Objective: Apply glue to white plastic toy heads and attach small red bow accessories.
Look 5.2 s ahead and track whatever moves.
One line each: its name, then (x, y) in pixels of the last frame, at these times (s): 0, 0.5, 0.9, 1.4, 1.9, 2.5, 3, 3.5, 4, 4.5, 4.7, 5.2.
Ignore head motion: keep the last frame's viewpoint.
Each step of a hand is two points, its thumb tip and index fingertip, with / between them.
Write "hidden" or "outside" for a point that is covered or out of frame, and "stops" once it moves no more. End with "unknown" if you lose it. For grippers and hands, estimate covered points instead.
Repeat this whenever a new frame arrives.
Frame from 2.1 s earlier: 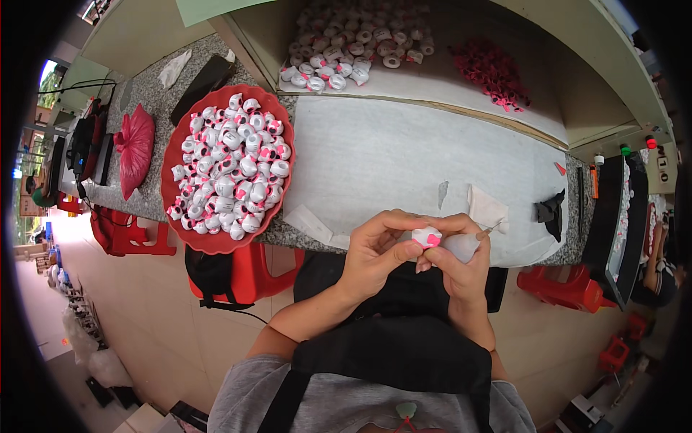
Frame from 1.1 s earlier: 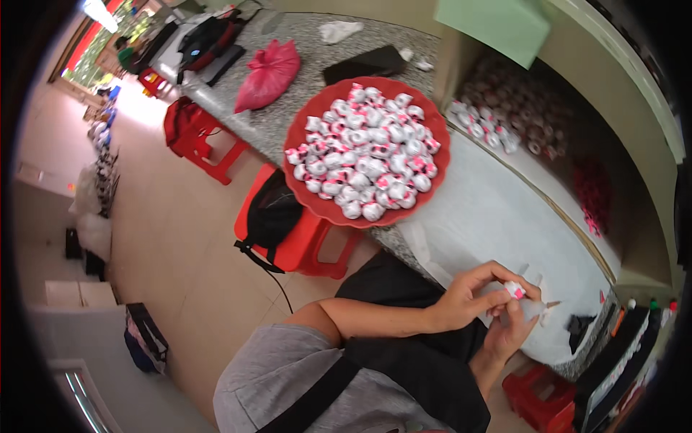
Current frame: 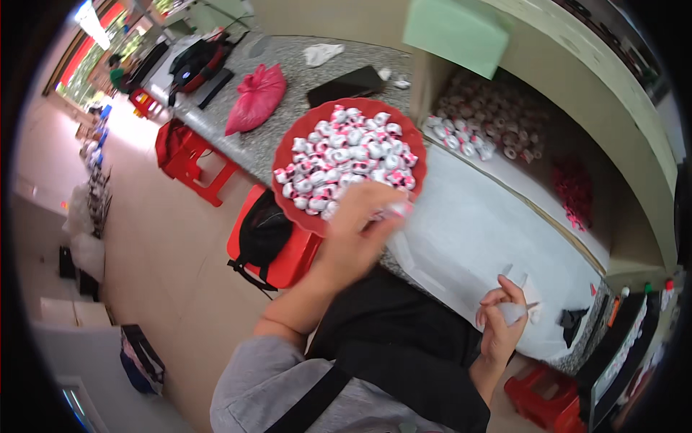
translucent glue bottle: (510, 313) (521, 320) (515, 332) (562, 324) (530, 342) (524, 346) (525, 346) (524, 348) (523, 351) (520, 351) (523, 347) (575, 220)
white plastic toy head: hidden hidden hidden (507, 270) (492, 280) (493, 281) (492, 283) (493, 283) (494, 288) (491, 290) (493, 287) (471, 250)
left hand: (398, 218)/(400, 199) (508, 202)/(521, 183) (517, 155)/(523, 147) (502, 277)/(511, 259) (487, 294)/(494, 264) (487, 295)/(495, 267) (487, 297)/(494, 269) (487, 297)/(495, 270) (488, 304)/(498, 277) (484, 304)/(499, 282) (485, 302)/(500, 279) (469, 265)/(472, 232)
right hand: (493, 301)/(504, 277) (505, 316)/(518, 295) (509, 338)/(518, 321) (554, 333)/(570, 320) (511, 352)/(540, 337) (504, 350)/(533, 339) (509, 349)/(533, 342) (506, 347)/(532, 344) (510, 348)/(533, 346) (499, 353)/(533, 346) (496, 345)/(533, 341) (562, 216)/(567, 209)

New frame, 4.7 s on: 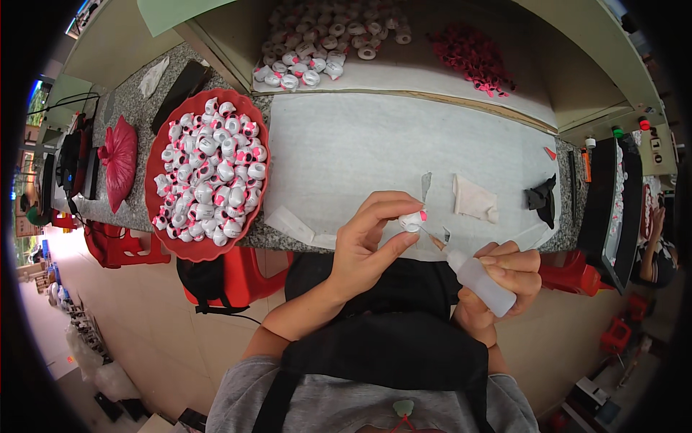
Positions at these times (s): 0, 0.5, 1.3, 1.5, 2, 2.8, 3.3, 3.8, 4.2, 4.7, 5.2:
translucent glue bottle: (482, 284) (493, 90) (463, 68) (456, 67) (477, 126) (456, 200) (449, 221) (439, 235) (444, 238) (442, 236) (443, 229)
white plastic toy head: (412, 220) (355, 192) (363, 189) (370, 194) (375, 191) (389, 208) (402, 217) (406, 231) (410, 237) (410, 230) (409, 225)
small red bow accessory: hidden hidden hidden hidden (451, 126) (411, 190) (401, 224) (409, 239) (413, 244) (405, 238) (405, 233)
left hand: (412, 239)/(415, 207) (362, 211)/(345, 171) (370, 209)/(357, 170) (377, 214)/(365, 175) (379, 210)/(369, 173) (393, 227)/(383, 190) (397, 231)/(399, 203) (396, 245)/(402, 218) (399, 249)/(405, 228) (398, 244)/(407, 219) (398, 237)/(406, 213)
right hand: (445, 292)/(493, 273) (473, 92)/(476, 81) (457, 75)/(463, 56) (450, 76)/(456, 56) (450, 136)/(448, 121) (426, 197)/(430, 193) (418, 227)/(425, 221) (401, 247)/(411, 212) (408, 250)/(413, 226) (410, 242)/(410, 216) (411, 234)/(409, 209)

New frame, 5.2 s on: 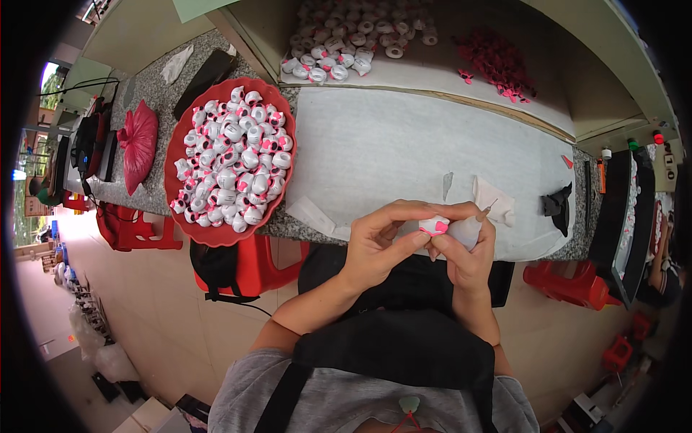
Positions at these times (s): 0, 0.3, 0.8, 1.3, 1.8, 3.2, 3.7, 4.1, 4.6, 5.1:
translucent glue bottle: (465, 232) (487, 232) (480, 225) (456, 224) (494, 225) (494, 287) (496, 291) (492, 295) (489, 296) (503, 268)
white plastic toy head: (434, 225) (458, 226) (446, 220) (406, 223) hidden hidden hidden hidden hidden hidden
white plastic toy head: (429, 39) (429, 39) (429, 39) (429, 39) hidden (423, 218) (427, 221) (432, 225) (432, 230) (417, 213)
left hand: (422, 236)/(432, 213) (448, 241)/(458, 218) (432, 238)/(447, 216) (404, 236)/(410, 215) (436, 64)/(434, 51) (423, 233)/(419, 194) (424, 237)/(422, 199) (427, 241)/(428, 206) (430, 247)/(432, 213) (417, 234)/(416, 201)
right hand: (434, 235)/(434, 210) (462, 234)/(463, 211) (454, 219)/(458, 200) (426, 231)/(429, 191) (490, 235)/(494, 212) (461, 303)/(510, 275) (466, 307)/(507, 286) (470, 305)/(511, 288) (467, 306)/(505, 290) (476, 276)/(513, 262)

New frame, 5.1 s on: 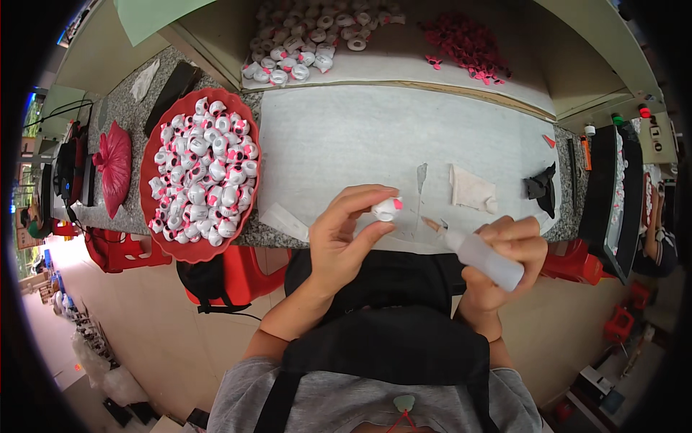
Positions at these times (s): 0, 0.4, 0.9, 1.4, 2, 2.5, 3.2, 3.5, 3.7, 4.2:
translucent glue bottle: (487, 260) (469, 69) (484, 131) (457, 221) (438, 229) (444, 232) (440, 229) (448, 236) (442, 226) (470, 219)
white plastic toy head: (387, 208) (355, 190) (373, 189) (403, 211) (403, 227) (407, 231) (405, 224) (411, 235) (386, 226) hidden
small red bow accessory: hidden hidden (442, 125) (405, 219) (405, 235) (409, 239) (400, 231) hidden hidden hidden
left hand: (392, 229)/(387, 194) (363, 208)/(350, 173) (379, 205)/(370, 170) (397, 224)/(405, 196) (393, 239)/(400, 210) (395, 244)/(406, 219) (396, 234)/(402, 209) (401, 244)/(405, 223) (387, 236)/(387, 214) (356, 58)/(354, 43)
right hand: (458, 270)/(497, 252) (459, 74)/(463, 59) (452, 130)/(453, 128) (421, 227)/(427, 219) (399, 242)/(408, 211) (406, 245)/(414, 219) (408, 234)/(409, 208) (415, 245)/(416, 221) (411, 237)/(407, 208) (445, 224)/(449, 181)

